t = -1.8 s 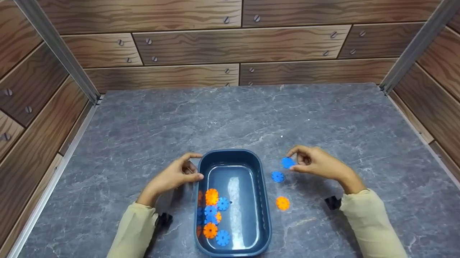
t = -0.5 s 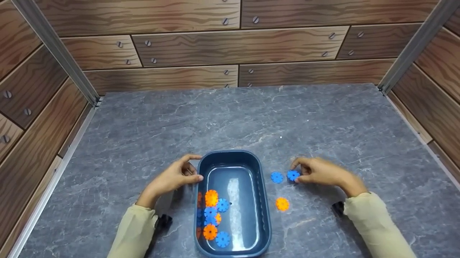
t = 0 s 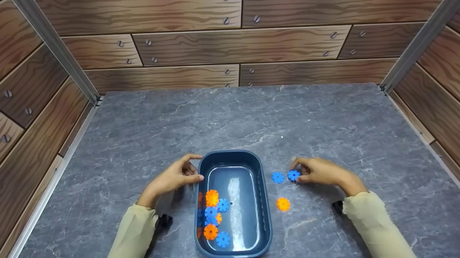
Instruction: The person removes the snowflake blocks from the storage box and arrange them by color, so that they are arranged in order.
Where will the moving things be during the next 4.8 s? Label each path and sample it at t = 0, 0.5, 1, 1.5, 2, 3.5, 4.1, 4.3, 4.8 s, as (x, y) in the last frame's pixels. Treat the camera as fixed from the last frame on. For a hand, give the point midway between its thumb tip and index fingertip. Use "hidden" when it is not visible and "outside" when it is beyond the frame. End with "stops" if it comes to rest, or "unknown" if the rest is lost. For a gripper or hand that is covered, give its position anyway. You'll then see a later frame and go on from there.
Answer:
right hand: (299, 178) (300, 179) (301, 178) (295, 174) (287, 178) (247, 217) (238, 225) (237, 227) (234, 234)

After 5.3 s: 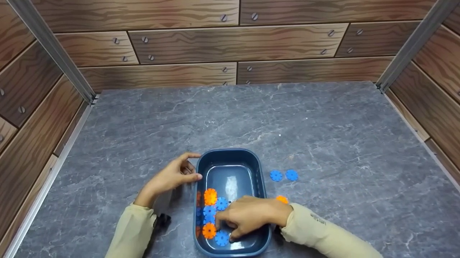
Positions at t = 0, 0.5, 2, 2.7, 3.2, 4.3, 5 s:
blue snowflake block: (222, 239) (222, 239) (222, 240) (223, 241) (223, 241) (225, 231) (238, 209)
right hand: (232, 236) (230, 236) (230, 236) (230, 240) (230, 242) (231, 231) (244, 211)

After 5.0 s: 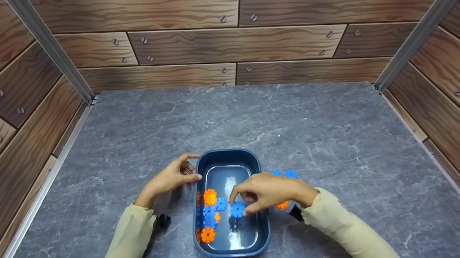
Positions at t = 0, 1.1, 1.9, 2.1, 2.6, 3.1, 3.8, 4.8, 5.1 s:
blue snowflake block: (238, 209) (273, 177) (297, 170) (300, 169) (306, 170) (307, 173) stops
right hand: (243, 211) (278, 179) (300, 172) (303, 172) (309, 174) (311, 176) (311, 178) (311, 174) (309, 171)

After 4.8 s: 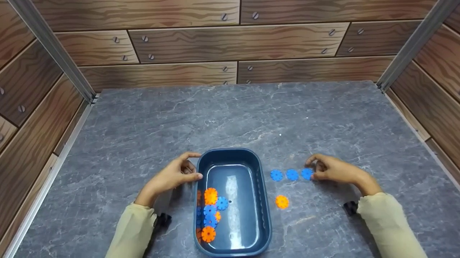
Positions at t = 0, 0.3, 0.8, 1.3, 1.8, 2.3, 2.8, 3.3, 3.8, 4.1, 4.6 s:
right hand: (312, 173) (310, 170) (299, 170) (283, 177) (264, 190) (245, 207) (232, 219) (223, 228) (221, 234) (220, 235) (222, 238)

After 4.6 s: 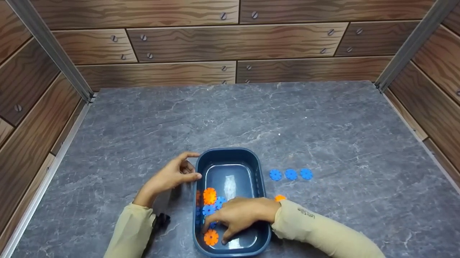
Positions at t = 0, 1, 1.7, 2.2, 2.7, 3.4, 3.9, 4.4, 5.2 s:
orange snowflake block: (211, 238) (217, 240) (222, 227) (230, 216) (243, 203) (256, 200) (256, 198) (273, 187) (298, 193)
right hand: (221, 238) (224, 239) (228, 227) (236, 217) (248, 206) (260, 202) (261, 201) (278, 190) (300, 196)

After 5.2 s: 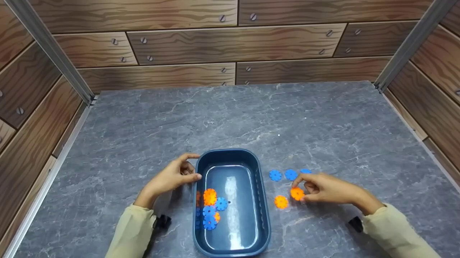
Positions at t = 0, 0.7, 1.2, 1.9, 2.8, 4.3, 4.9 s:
dark blue plastic storage box: (232, 203) (232, 203) (232, 203) (233, 203) (231, 196) (229, 189) (229, 189)
left hand: (209, 169) (209, 169) (209, 169) (209, 168) (208, 163) (206, 159) (206, 159)
right hand: (300, 196) (303, 201) (303, 201) (301, 199) (298, 189) (244, 186) (228, 194)

